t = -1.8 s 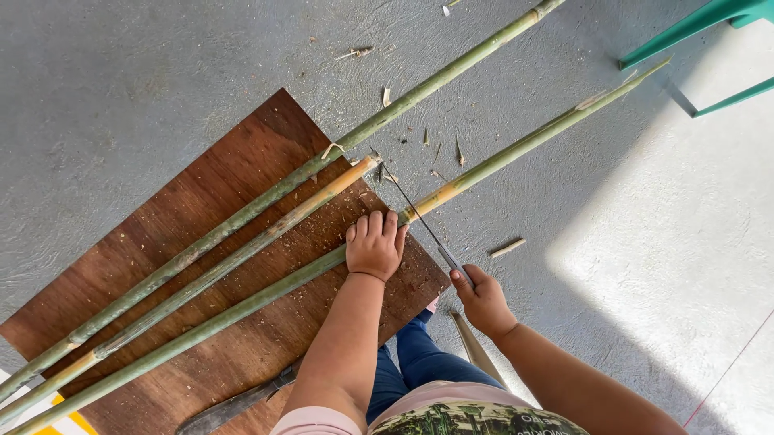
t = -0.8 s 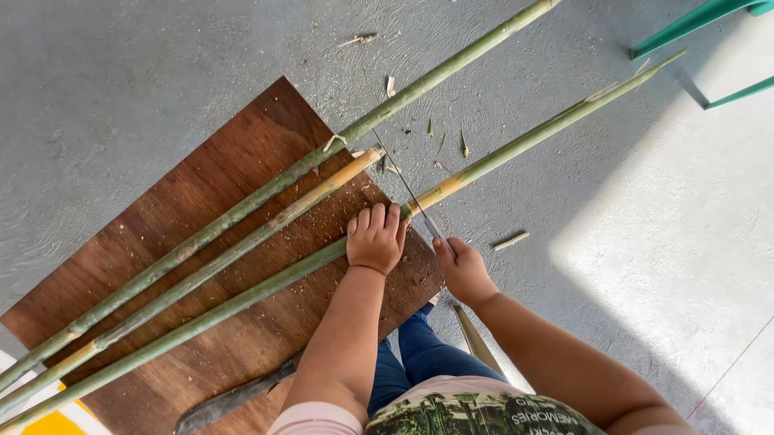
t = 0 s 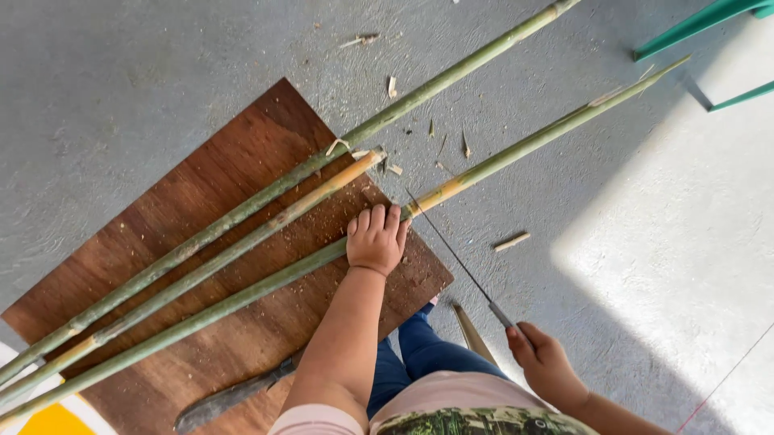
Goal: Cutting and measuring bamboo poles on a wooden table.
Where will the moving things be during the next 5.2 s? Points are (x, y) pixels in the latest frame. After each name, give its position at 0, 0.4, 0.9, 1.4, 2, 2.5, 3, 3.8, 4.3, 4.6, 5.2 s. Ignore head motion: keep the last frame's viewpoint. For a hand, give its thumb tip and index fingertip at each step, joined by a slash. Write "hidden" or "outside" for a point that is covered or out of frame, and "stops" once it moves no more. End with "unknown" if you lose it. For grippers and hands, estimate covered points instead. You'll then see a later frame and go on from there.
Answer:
thin hand saw with gray handle: (468, 273) (430, 226) (414, 195) (414, 199) (412, 200) (417, 207) (438, 246) (417, 218) (408, 205) (453, 263) (441, 250)
right hand: (505, 330)/(506, 346) (457, 268)/(464, 289) (438, 240)/(445, 258) (436, 240)/(441, 258) (432, 241)/(436, 256) (436, 246)/(442, 262) (463, 289)/(467, 300) (439, 264)/(444, 279) (427, 249)/(437, 266) (487, 320)/(492, 338) (482, 315)/(486, 334)

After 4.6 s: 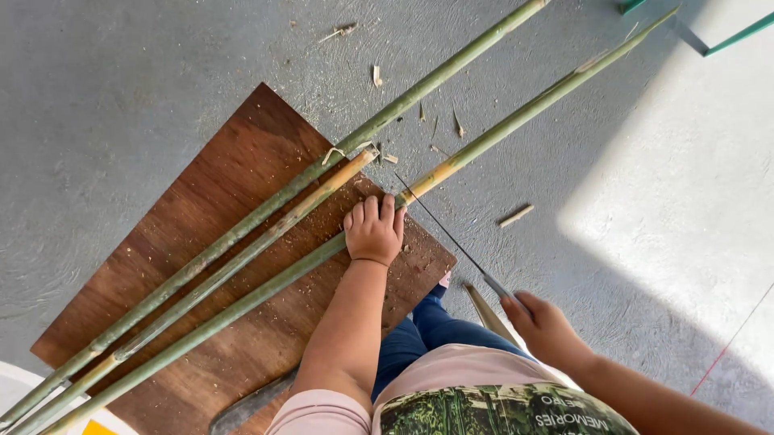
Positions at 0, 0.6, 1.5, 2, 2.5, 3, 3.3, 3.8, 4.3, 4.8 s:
thin hand saw with gray handle: (461, 248) (447, 236) (439, 240) (414, 201) (399, 185) (402, 192) (461, 259) (439, 241) (418, 211) (447, 242)
right hand: (500, 300)/(507, 318) (494, 295)/(501, 315) (473, 290)/(480, 305) (436, 237)/(444, 258) (427, 228)/(435, 249) (428, 230)/(435, 247) (505, 311)/(511, 334) (472, 292)/(480, 311) (444, 255)/(451, 270) (494, 309)/(499, 323)

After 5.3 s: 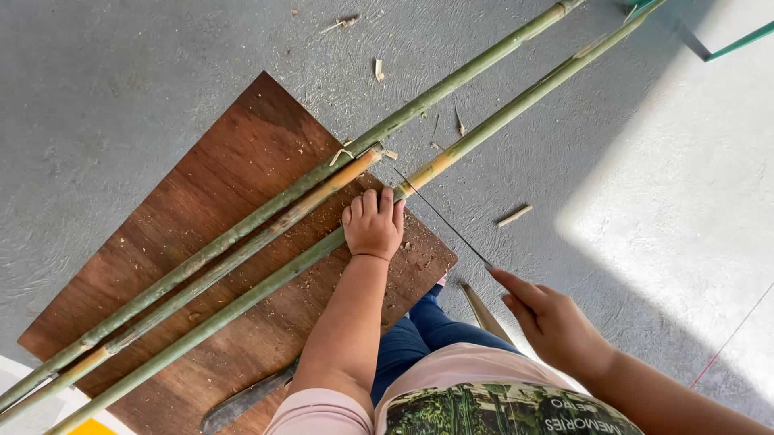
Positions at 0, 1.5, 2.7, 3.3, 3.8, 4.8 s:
thin hand saw with gray handle: (458, 234) (415, 191) (440, 231) (448, 241) (432, 224) (399, 180)
right hand: (503, 301)/(490, 269) (439, 238)/(433, 212) (476, 295)/(467, 263) (487, 311)/(477, 276) (458, 279)/(452, 251) (422, 232)/(418, 211)

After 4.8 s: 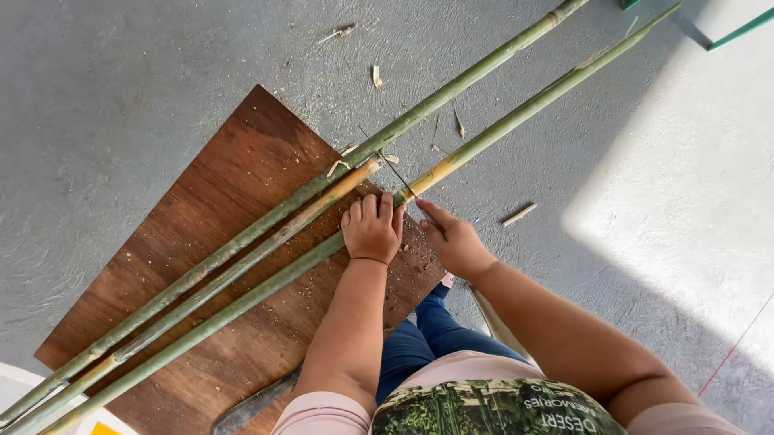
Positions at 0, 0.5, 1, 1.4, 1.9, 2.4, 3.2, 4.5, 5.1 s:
thin hand saw with gray handle: (402, 179) (433, 236) (450, 232) (463, 245) (425, 205) (414, 192) (444, 226) (410, 190) (406, 184)
right hand: (427, 229)/(422, 208) (457, 308)/(449, 272) (487, 287)/(476, 253) (511, 308)/(495, 274) (461, 256)/(450, 230) (445, 243)/(437, 218) (482, 289)/(473, 259) (444, 241)/(438, 221) (436, 235)/(431, 218)

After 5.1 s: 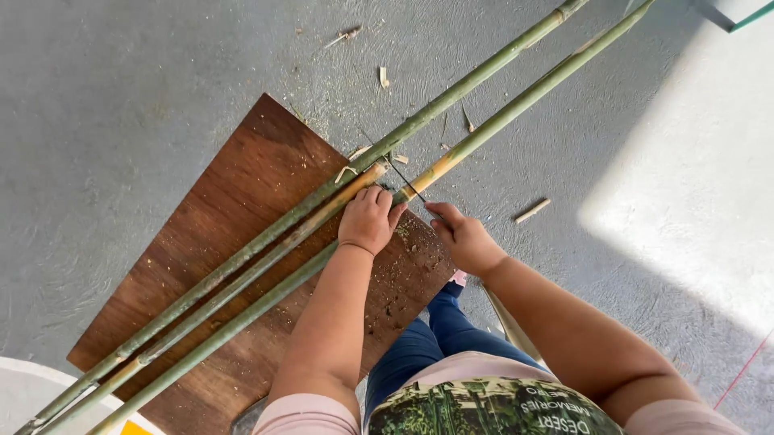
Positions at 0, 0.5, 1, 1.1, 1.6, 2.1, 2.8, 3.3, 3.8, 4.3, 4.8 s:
thin hand saw with gray handle: (405, 180) (411, 188) (434, 208) (408, 181) (419, 195) (443, 218) (414, 190) (421, 197) (437, 210) (460, 235) (457, 241)
right hand: (437, 230)/(432, 212) (447, 240)/(442, 221) (470, 257)/(464, 236) (438, 230)/(435, 213) (455, 243)/(450, 225) (488, 285)/(482, 262) (444, 234)/(442, 219) (454, 247)/(451, 230) (480, 270)/(476, 251) (506, 304)/(500, 284) (503, 306)/(500, 287)

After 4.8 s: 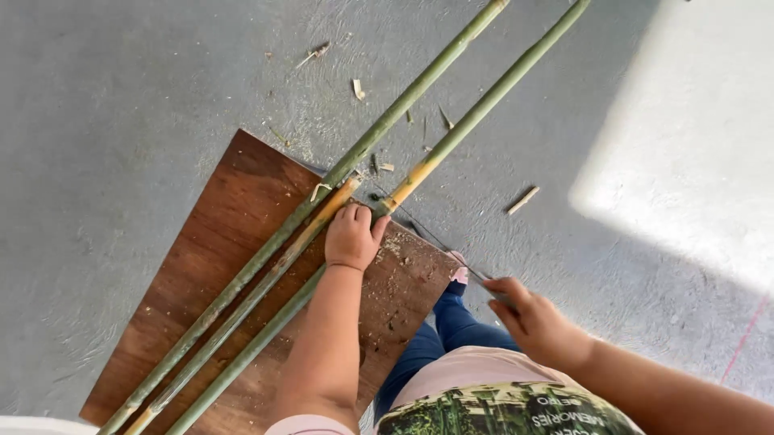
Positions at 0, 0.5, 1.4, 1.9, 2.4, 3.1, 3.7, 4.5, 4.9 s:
thin hand saw with gray handle: (441, 245) (423, 228) (432, 229) (434, 229) (394, 198) (431, 228) (425, 227) (415, 214) (437, 226)
green bamboo pole with yellow band and tapered tip: (323, 273) (321, 274) (325, 265) (328, 261) (326, 261) (323, 254) (322, 260) (319, 258) (342, 255)
long green bamboo pole with a curled fiber: (310, 204) (310, 204) (310, 204) (310, 204) (310, 204) (310, 204) (310, 204) (310, 204) (256, 159)
left hand: (386, 213)/(366, 216) (385, 211)/(365, 216) (384, 211)/(365, 215) (382, 212)/(367, 203) (383, 211)/(366, 212) (384, 207)/(364, 215) (384, 204)/(362, 212) (377, 202)/(355, 211) (257, 172)/(214, 166)
right hand: (492, 305)/(488, 286) (466, 282)/(464, 265) (478, 286)/(475, 267) (485, 287)/(479, 268) (434, 246)/(432, 230) (479, 291)/(476, 273) (465, 272)/(464, 256) (447, 262)/(446, 245) (476, 264)/(474, 245)

